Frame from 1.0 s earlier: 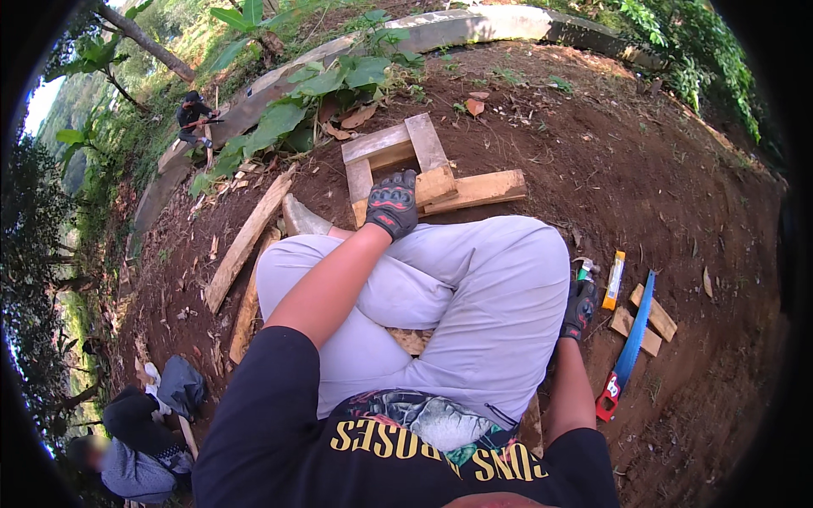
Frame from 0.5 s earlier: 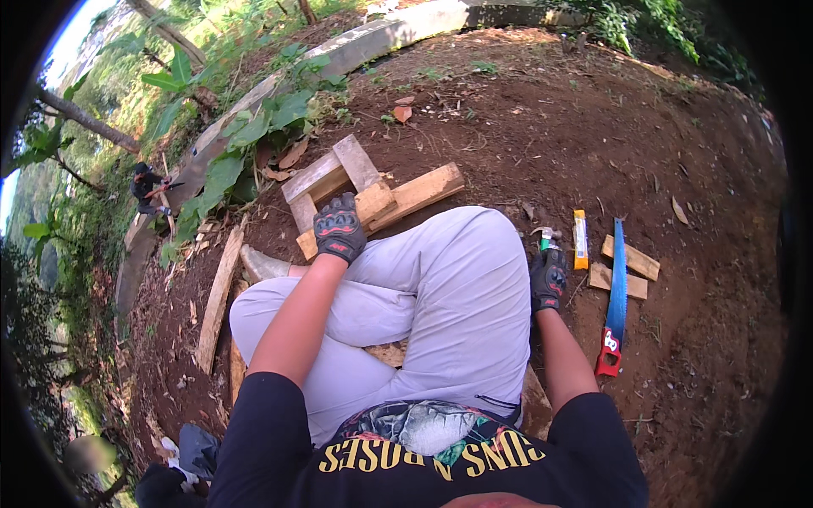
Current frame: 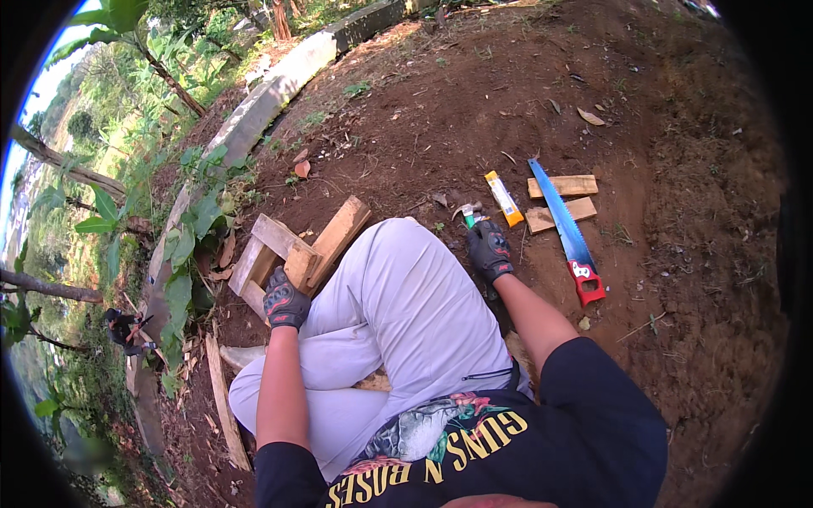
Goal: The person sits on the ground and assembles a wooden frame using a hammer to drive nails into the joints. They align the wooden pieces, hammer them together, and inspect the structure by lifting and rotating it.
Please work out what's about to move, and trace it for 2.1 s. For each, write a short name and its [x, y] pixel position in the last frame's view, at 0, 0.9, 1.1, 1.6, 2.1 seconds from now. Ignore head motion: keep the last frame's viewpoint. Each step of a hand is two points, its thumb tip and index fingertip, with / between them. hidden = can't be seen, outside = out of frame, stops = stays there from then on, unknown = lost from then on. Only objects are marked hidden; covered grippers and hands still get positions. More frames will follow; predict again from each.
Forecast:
green-handled claw hammer: [474, 229] [474, 229] [474, 229] [483, 227] [488, 188]
left hand: [301, 288]/[280, 267] [364, 374]/[357, 357] [352, 383]/[346, 365] [310, 348]/[307, 349] [280, 256]/[277, 262]
right hand: [472, 232]/[478, 230] [373, 352]/[380, 341] [450, 227]/[456, 224] [490, 257]/[500, 255] [494, 212]/[496, 221]

